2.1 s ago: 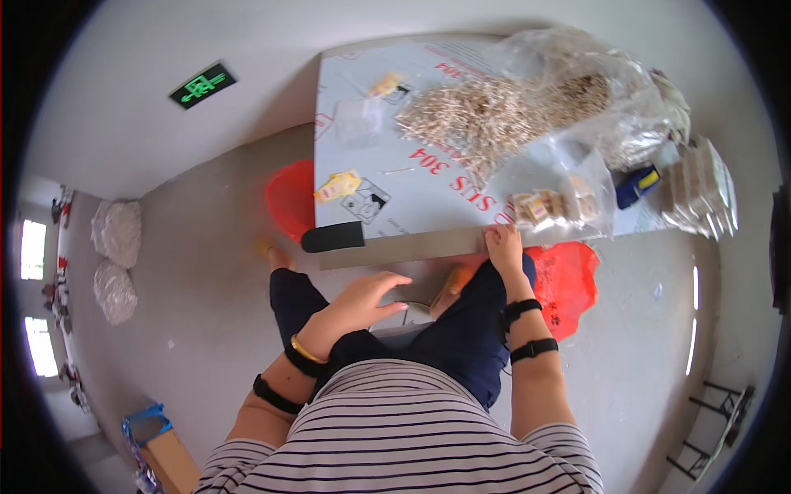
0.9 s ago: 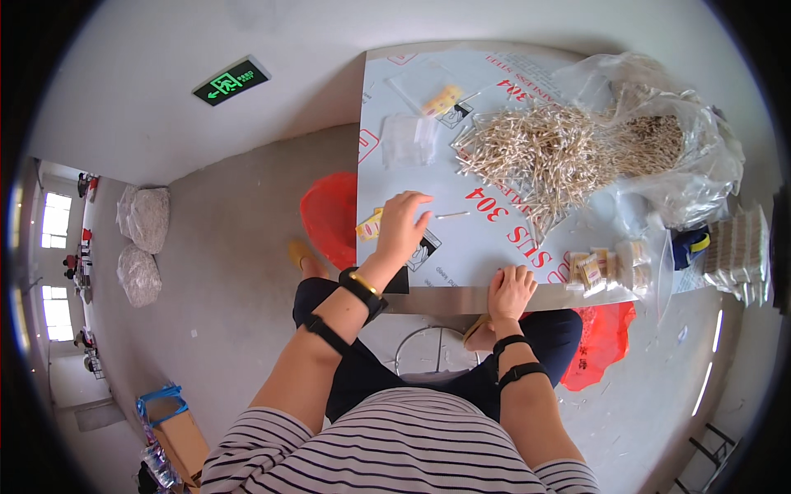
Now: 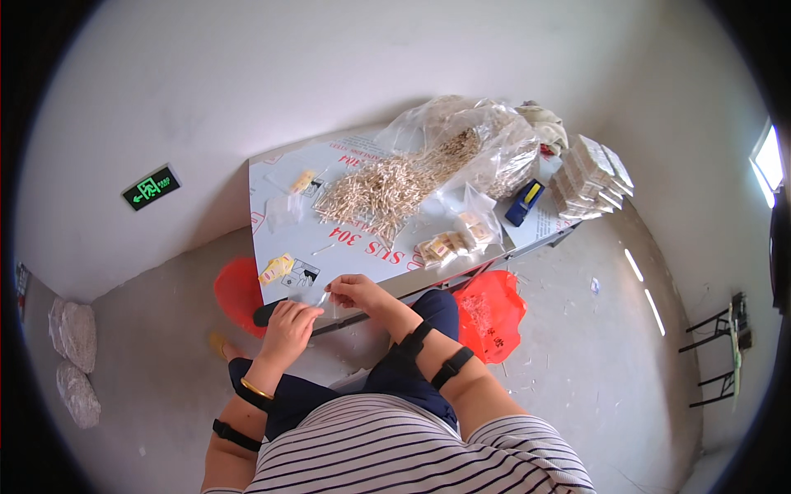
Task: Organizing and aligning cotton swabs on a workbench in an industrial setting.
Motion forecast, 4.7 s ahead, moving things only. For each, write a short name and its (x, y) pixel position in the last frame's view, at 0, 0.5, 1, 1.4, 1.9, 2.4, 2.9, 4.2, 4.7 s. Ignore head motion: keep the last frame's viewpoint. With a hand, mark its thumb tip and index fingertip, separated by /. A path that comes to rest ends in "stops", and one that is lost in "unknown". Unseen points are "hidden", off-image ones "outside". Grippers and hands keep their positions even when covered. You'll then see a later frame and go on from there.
small clear plastic bag: (314, 299) (299, 314) (281, 319) (279, 327) (283, 332) (267, 317) (260, 301) (256, 333) (272, 346)
left hand: (311, 321)/(318, 312) (303, 333)/(300, 328) (283, 324)/(282, 331) (281, 333)/(289, 338) (285, 337)/(285, 342) (252, 311)/(236, 305) (247, 316)/(239, 305) (237, 341)/(217, 329) (286, 360)/(262, 327)
right hand: (331, 284)/(325, 290) (307, 306)/(311, 310) (285, 333)/(291, 324) (288, 338)/(295, 333) (286, 335)/(292, 333) (274, 313)/(276, 311) (283, 299)/(276, 305) (235, 337)/(232, 343) (273, 350)/(268, 344)

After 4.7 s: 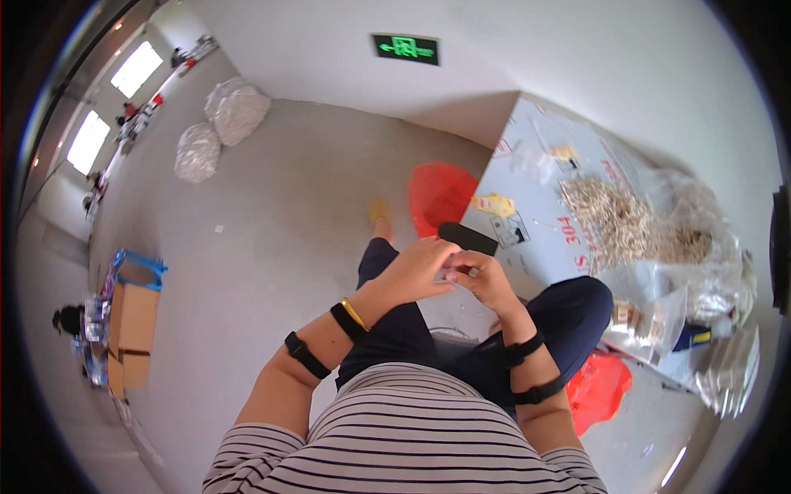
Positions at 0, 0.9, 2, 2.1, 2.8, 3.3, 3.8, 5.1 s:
small clear plastic bag: (450, 269) (448, 257) (444, 231) (442, 229) (445, 236) (441, 228) (445, 231) (458, 236)
left hand: (450, 290)/(458, 248) (448, 277)/(460, 249) (436, 242)/(453, 223) (433, 243)/(452, 223) (428, 242)/(450, 224) (429, 240)/(452, 218) (435, 244)/(458, 225) (456, 247)/(455, 214)
right hand: (447, 274)/(446, 264) (449, 268)/(448, 262) (466, 259)/(462, 256) (467, 260)/(463, 257) (467, 264)/(466, 262) (466, 263)/(466, 264) (467, 265)/(467, 266) (474, 259)/(470, 251)

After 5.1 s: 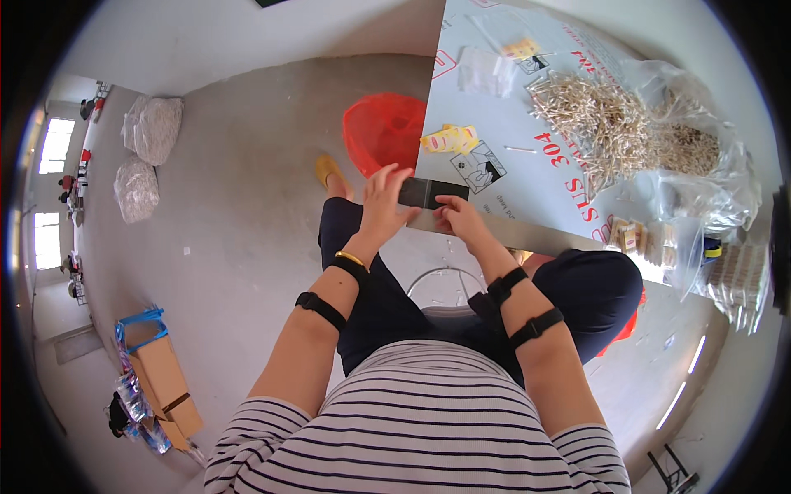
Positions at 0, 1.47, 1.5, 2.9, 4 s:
left hand: (415, 203)/(400, 167) (412, 192)/(392, 169) (412, 192)/(391, 169) (477, 239)/(483, 192) unknown
right hand: (441, 210)/(433, 199) (444, 234)/(442, 232) (444, 235)/(443, 233) (559, 138)/(559, 113) (533, 204)/(539, 188)

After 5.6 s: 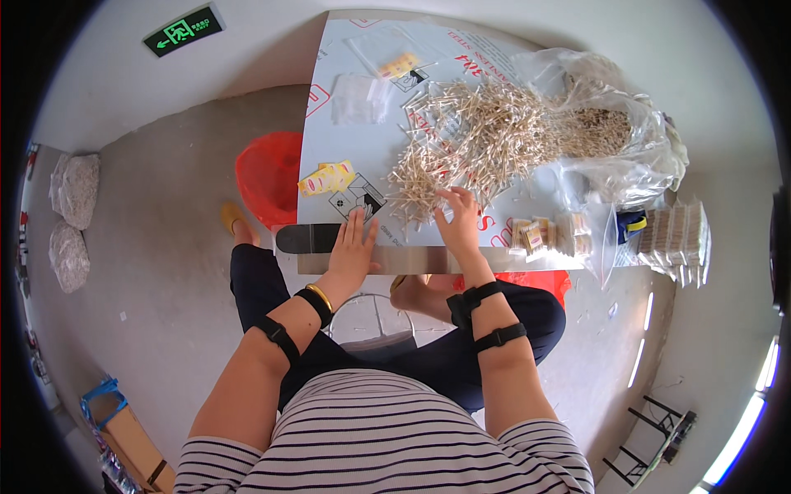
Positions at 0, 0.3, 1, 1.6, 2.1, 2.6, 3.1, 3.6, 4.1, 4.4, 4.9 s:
right hand: (435, 212)/(437, 192) (439, 213)/(442, 190) (415, 214)/(416, 200) (439, 225)/(439, 219) (466, 219)/(471, 220) stops

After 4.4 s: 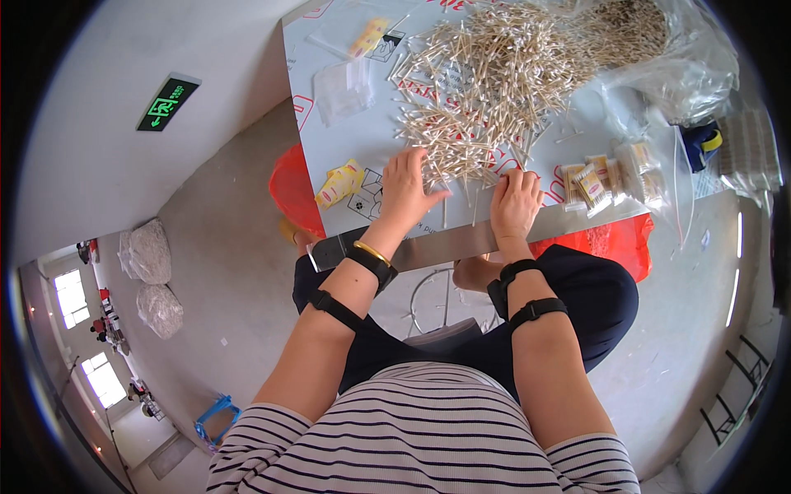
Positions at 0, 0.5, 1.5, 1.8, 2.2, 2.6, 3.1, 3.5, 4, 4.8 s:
left hand: (437, 185)/(426, 152) (409, 186)/(405, 158) (439, 182)/(435, 159) (393, 171)/(391, 154) (398, 178)/(411, 168) (423, 221)/(413, 185) (428, 191)/(406, 145) (430, 220)/(417, 189) (424, 223)/(410, 191) (415, 263)/(405, 239)
right hand: (502, 177)/(507, 175) (501, 176)/(506, 175) (499, 177)/(505, 175) (499, 177)/(506, 176) (500, 177)/(506, 175) (502, 175)/(508, 173) (453, 188)/(444, 149) (431, 162)/(430, 162) (433, 151)/(431, 147) (566, 174)/(558, 157)

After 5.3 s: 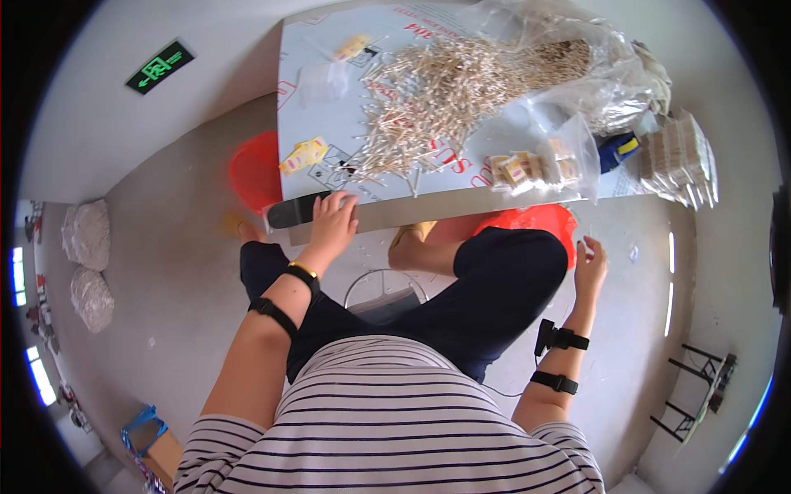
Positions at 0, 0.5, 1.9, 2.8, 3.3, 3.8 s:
left hand: (353, 222)/(354, 198) (345, 194)/(344, 173) (355, 192)/(354, 182) (351, 177)/(348, 164) (380, 182)/(364, 147) (351, 167)/(349, 163)
right hand: (577, 243)/(585, 235) (400, 200)/(397, 184) (392, 203)/(387, 199) (373, 188)/(375, 183) (404, 170)/(404, 163) (382, 165)/(372, 158)

